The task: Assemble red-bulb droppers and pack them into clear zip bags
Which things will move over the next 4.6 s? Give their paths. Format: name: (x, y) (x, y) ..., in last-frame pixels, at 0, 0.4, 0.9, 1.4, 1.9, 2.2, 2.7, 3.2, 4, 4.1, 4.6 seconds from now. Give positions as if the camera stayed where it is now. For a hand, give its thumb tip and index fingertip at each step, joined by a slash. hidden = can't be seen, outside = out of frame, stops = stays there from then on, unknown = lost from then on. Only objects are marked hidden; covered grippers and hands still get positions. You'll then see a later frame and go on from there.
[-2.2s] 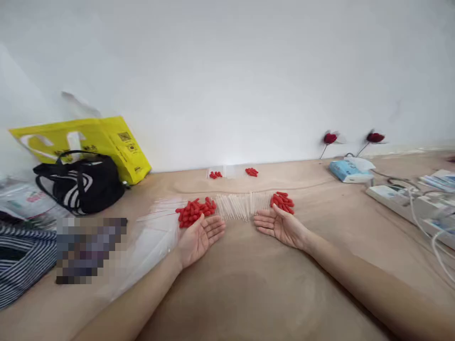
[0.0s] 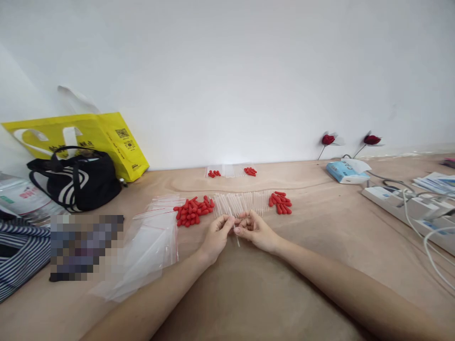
clear glass dropper tube: (237, 236) (224, 222) (228, 228) (228, 227) (229, 227) (231, 228) (232, 230) (233, 231) (235, 229) stops
red rubber bulb: hidden hidden (283, 208) (285, 208) (244, 224) (245, 226) (247, 227) (249, 229) (250, 228) (253, 225) (254, 230)
left hand: (236, 216)/(237, 224) (224, 224)/(226, 221) (228, 231)/(231, 230) (227, 230)/(231, 228) (232, 229)/(238, 226) (233, 230)/(239, 228) (234, 233)/(240, 230) (235, 234)/(241, 230) (236, 232)/(238, 228) (234, 231)/(237, 230) (236, 230)/(237, 233)
right hand: (235, 228)/(239, 221) (277, 205)/(278, 204) (276, 210)/(280, 211) (278, 204)/(275, 205) (245, 227)/(236, 225) (244, 230)/(239, 230) (245, 230)/(238, 229) (244, 232)/(240, 234) (245, 231)/(239, 227) (248, 231)/(244, 224) (249, 233)/(247, 233)

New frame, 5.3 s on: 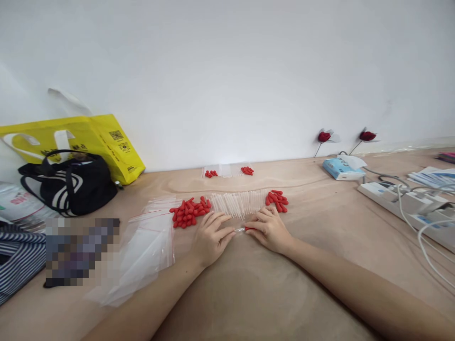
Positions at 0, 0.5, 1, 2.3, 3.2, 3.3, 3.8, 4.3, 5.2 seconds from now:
clear glass dropper tube: (236, 230) (236, 227) (268, 201) (265, 205) stops
red rubber bulb: (250, 228) (249, 215) (270, 184) (263, 190) stops
clear glass dropper tube: hidden hidden hidden (222, 202) (237, 228) (238, 229) (238, 228) (237, 230) (235, 230)
red rubber bulb: hidden hidden hidden (273, 193) (255, 226) (255, 226) (253, 226) (252, 230) (249, 228)
left hand: (233, 232)/(236, 231) (235, 230)/(238, 230) (231, 224)/(233, 219) (222, 201)/(219, 205) (230, 233)/(232, 230) (233, 232)/(235, 228) (233, 228)/(235, 231) (232, 231)/(239, 232) (233, 231)/(239, 230)
right hand: (247, 231)/(244, 228) (242, 220)/(242, 211) (266, 188)/(268, 182) (275, 194)/(275, 196) (252, 230)/(249, 226) (252, 231)/(249, 227) (249, 229)/(247, 228) (247, 232)/(248, 233) (244, 233)/(243, 229)

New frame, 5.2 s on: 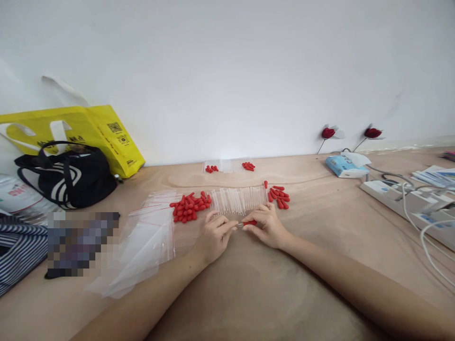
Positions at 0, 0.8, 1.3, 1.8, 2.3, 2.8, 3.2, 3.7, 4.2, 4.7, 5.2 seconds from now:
clear glass dropper tube: (235, 225) (270, 196) (270, 201) (270, 205) stops
red rubber bulb: (250, 224) (272, 179) (267, 184) stops
clear glass dropper tube: hidden hidden hidden hidden hidden (263, 208) (261, 220) (237, 237) (234, 227) (232, 228) (233, 231)
red rubber bulb: hidden hidden hidden hidden hidden hidden (285, 202) (285, 201) (252, 222) (248, 226) (248, 230)
left hand: (233, 227)/(239, 225) (234, 227)/(236, 225) (234, 228)/(237, 228) (234, 229)/(237, 229) (242, 229)/(244, 227) (275, 224)/(273, 222) (263, 242)/(266, 241) (244, 244)/(241, 231) (231, 229)/(233, 231) (232, 230)/(234, 231) (232, 231)/(236, 233)
right hand: (244, 229)/(243, 225) (268, 182)/(271, 181) (265, 185)/(266, 183) (261, 190)/(258, 187) (269, 184)/(270, 186) (284, 194)/(282, 195) (277, 201)/(283, 205) (281, 201)/(284, 206) (255, 224)/(249, 216) (249, 230)/(243, 229) (242, 232)/(241, 234)

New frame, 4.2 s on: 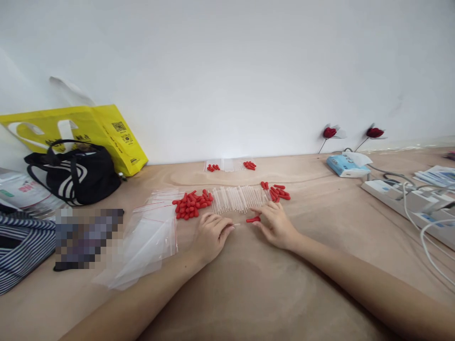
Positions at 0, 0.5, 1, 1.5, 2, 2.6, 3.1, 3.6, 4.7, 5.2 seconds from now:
clear glass dropper tube: (235, 224) (232, 225) (233, 227) (233, 230) (234, 229) (235, 230) (255, 203) (272, 195) (268, 199) (268, 199)
red rubber bulb: (253, 220) (248, 223) (247, 226) (247, 229) (249, 228) (249, 229) (271, 182) (272, 179) (269, 184) (269, 184)
clear glass dropper tube: hidden hidden hidden hidden hidden hidden hidden (262, 209) (250, 246) (235, 225)
red rubber bulb: hidden hidden hidden hidden hidden hidden hidden hidden (282, 198) (261, 203)
left hand: (233, 226)/(234, 228) (234, 228)/(235, 228) (233, 228)/(237, 231) (234, 230)/(239, 232) (235, 230)/(237, 229) (234, 231)/(235, 236) (238, 230)/(240, 224) (285, 238)/(284, 223) (251, 249)/(253, 243) (234, 227)/(236, 226)
right hand: (255, 222)/(250, 214) (249, 227)/(244, 226) (243, 229)/(242, 231) (242, 233)/(242, 234) (243, 231)/(244, 231) (244, 234)/(244, 234) (266, 188)/(267, 186) (268, 184)/(270, 181) (277, 203)/(283, 198) (262, 210)/(261, 208)

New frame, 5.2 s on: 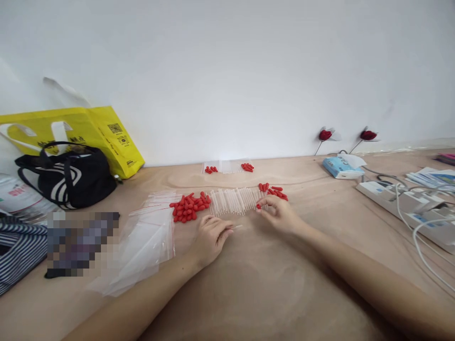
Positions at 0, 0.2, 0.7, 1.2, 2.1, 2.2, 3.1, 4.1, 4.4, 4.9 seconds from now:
clear glass dropper tube: (233, 227) (232, 226) (233, 227) (235, 230) (233, 234) (233, 234) (235, 225) (269, 203) stops
red rubber bulb: (259, 206) (248, 223) (248, 225) (248, 230) (246, 234) (246, 234) (251, 213) (265, 188) stops
left hand: (232, 230)/(235, 228) (232, 229)/(236, 227) (231, 230)/(237, 228) (231, 232)/(241, 231) (232, 235)/(241, 235) (232, 235)/(242, 236) (237, 236)/(239, 227) (236, 234)/(239, 233) (235, 233)/(239, 233) (266, 240)/(270, 227)
right hand: (260, 212)/(259, 211) (247, 228)/(242, 226) (245, 231)/(242, 230) (244, 234)/(245, 235) (243, 238)/(242, 239) (242, 239)/(241, 240) (248, 217)/(247, 211) (258, 193)/(258, 190) (260, 196)/(261, 196) (278, 185)/(277, 187)

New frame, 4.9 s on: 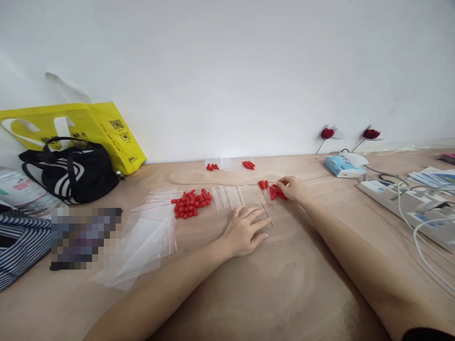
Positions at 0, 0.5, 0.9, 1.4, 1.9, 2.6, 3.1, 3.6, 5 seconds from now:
clear glass dropper tube: (264, 210) (263, 220) (258, 213) (233, 225) (233, 226) (234, 228) (231, 231) (232, 230) (269, 198)
red rubber bulb: (282, 184) (282, 184) (287, 176) (250, 224) (249, 226) (248, 230) (246, 231) (247, 230) (267, 184)
left hand: (266, 236)/(270, 224) (266, 237)/(262, 237) (260, 224)/(262, 220) (227, 226)/(230, 228) (229, 228)/(234, 228) (229, 230)/(238, 230) (230, 230)/(238, 231) (230, 230)/(238, 230) (262, 226)/(262, 213)
right hand: (278, 183)/(278, 185) (275, 185)/(276, 186) (282, 176)/(280, 177) (250, 225)/(246, 224) (244, 231)/(241, 226) (243, 233)/(241, 233) (241, 234)/(239, 235) (240, 233)/(236, 232) (276, 182)/(277, 184)

